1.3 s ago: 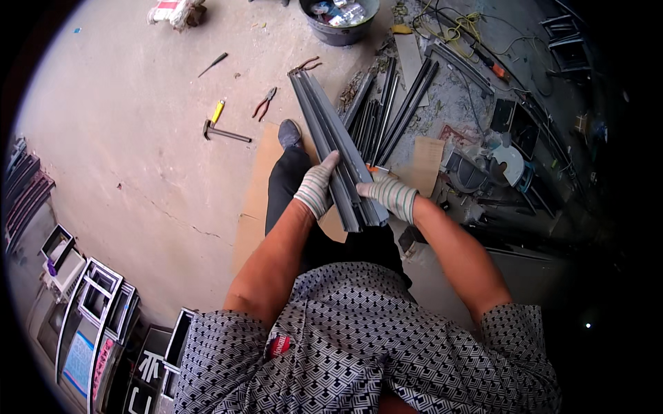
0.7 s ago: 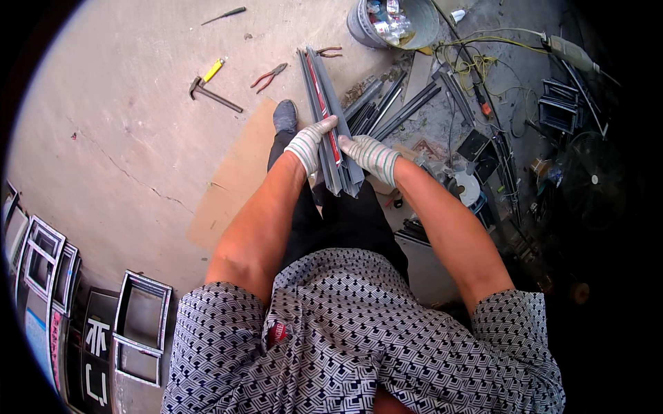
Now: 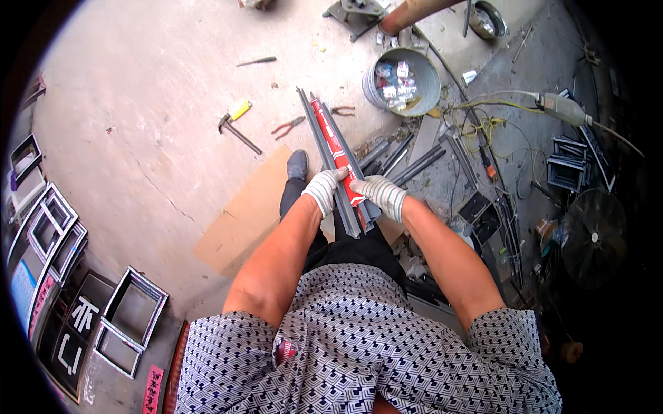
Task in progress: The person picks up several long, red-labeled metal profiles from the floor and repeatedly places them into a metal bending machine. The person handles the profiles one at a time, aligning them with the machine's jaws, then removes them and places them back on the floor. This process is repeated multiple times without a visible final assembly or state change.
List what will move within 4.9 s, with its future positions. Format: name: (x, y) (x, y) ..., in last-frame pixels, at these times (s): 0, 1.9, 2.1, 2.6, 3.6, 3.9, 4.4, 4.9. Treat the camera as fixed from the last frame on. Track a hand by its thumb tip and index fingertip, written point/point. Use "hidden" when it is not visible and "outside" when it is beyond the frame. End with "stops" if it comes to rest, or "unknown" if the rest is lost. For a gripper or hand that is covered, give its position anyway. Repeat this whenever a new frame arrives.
left hand: (347, 167)/(351, 170) outside unknown

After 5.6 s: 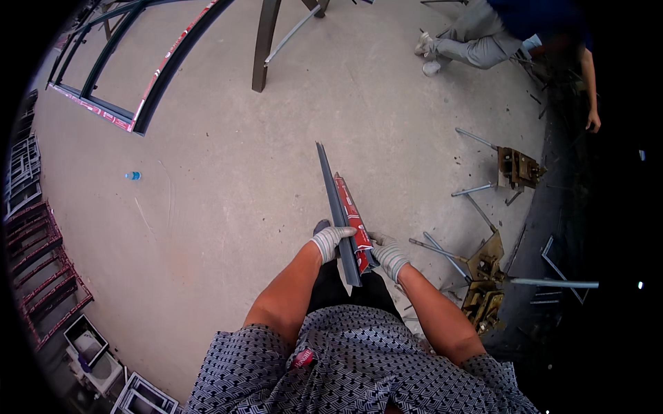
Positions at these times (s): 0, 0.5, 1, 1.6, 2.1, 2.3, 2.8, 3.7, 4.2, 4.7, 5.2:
bundle of grey and red-labeled metal profiles: (345, 217) (335, 241) (336, 242) (346, 231) (400, 196) (434, 181) (472, 147) (503, 125) (517, 135) (523, 137) (532, 155)
left hand: (356, 229)/(355, 229) (343, 240)/(342, 244) (344, 241)/(344, 246) (348, 235)/(350, 240) (399, 198)/(396, 204) (433, 184)/(429, 190) (468, 152)/(465, 158) (503, 126)/(498, 131) (519, 138)/(515, 143) (528, 139)/(523, 144) (537, 157)/(532, 160)
right hand: (365, 240)/(361, 234) (356, 254)/(352, 246) (355, 242)/(355, 247) (359, 235)/(355, 243) (414, 201)/(406, 213) (446, 186)/(440, 200) (481, 155)/(474, 161) (509, 128)/(503, 131) (520, 140)/(515, 146) (526, 148)/(519, 146) (536, 168)/(530, 165)

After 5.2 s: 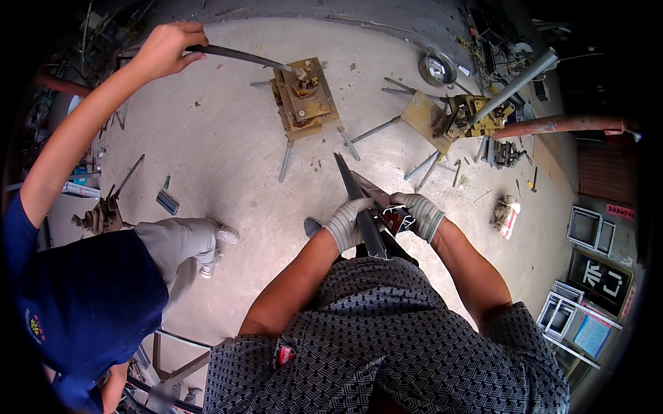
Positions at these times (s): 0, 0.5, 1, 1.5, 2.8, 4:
bundle of grey and red-labeled metal profiles: (370, 202) (420, 140) (455, 78) (448, 31) outside (161, 21)
left hand: (373, 197)/(377, 200) (410, 149)/(411, 158) (435, 85)/(436, 94) (438, 48)/(439, 55) outside (171, 28)/(178, 23)
right hand: (391, 196)/(386, 203) (430, 150)/(420, 157) (453, 89)/(444, 94) (454, 50)/(447, 54) outside (168, 23)/(174, 25)

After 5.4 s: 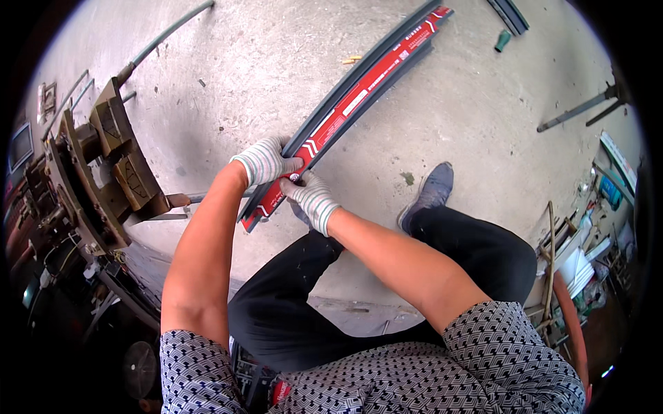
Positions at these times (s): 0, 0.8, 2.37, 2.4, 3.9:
bundle of grey and red-labeled metal profiles: (340, 114) (326, 96) stops
single red-labeled metal profile: hidden (336, 54) (265, 74) (264, 76) (222, 109)
left hand: (301, 163)/(295, 154) (274, 106)/(260, 99) (210, 61)/(224, 86) (209, 61)/(224, 86) (210, 119)/(210, 104)
right hand: (279, 181)/(281, 177) (374, 74)/(359, 55) (322, 58)/(334, 102) (321, 60)/(333, 102) (335, 102)/(285, 67)

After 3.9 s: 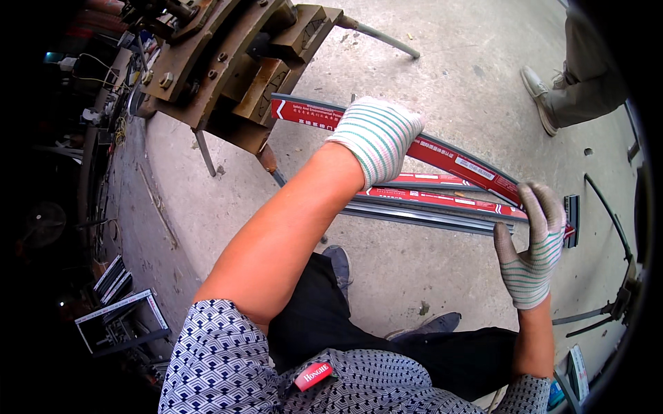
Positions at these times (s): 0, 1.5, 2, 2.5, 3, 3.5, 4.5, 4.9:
single red-labeled metal profile: (430, 150) (417, 145) (414, 141) (405, 142) (392, 158) (386, 164) (383, 176) (380, 176)
left hand: (396, 141)/(404, 132) (395, 147)/(402, 123) (397, 145)/(403, 121) (391, 153)/(399, 134) (382, 168)/(395, 154) (374, 179)/(385, 169) (365, 186)/(379, 180) (366, 183)/(380, 176)
right hand: (502, 225)/(523, 187) (528, 212)/(541, 170) (530, 203)/(540, 161) (519, 216)/(529, 189) (494, 247)/(508, 224) (483, 264)/(498, 242) (466, 286)/(485, 264) (470, 285)/(487, 263)

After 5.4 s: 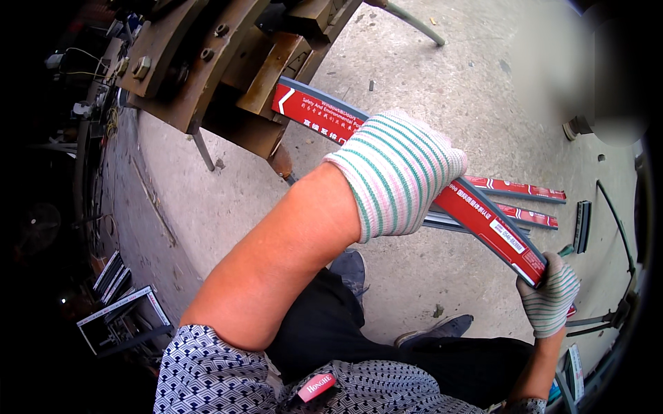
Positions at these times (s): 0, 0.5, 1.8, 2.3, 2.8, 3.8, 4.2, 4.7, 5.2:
single red-labeled metal profile: (425, 171) (429, 172) (415, 163) (409, 155) (411, 153) (408, 153) (411, 149) stops
left hand: (422, 188)/(434, 175) (423, 187)/(437, 167) (442, 194)/(451, 167) (451, 195)/(457, 173) (453, 198)/(458, 179) (484, 221)/(487, 203) (482, 219)/(487, 201) (480, 218)/(484, 199) (479, 215)/(484, 196)
right hand: (525, 278)/(542, 256) (531, 275)/(547, 255) (521, 255)/(537, 236) (512, 245)/(530, 227) (510, 241)/(527, 229) (504, 243)/(521, 225) (508, 240)/(525, 226) stops

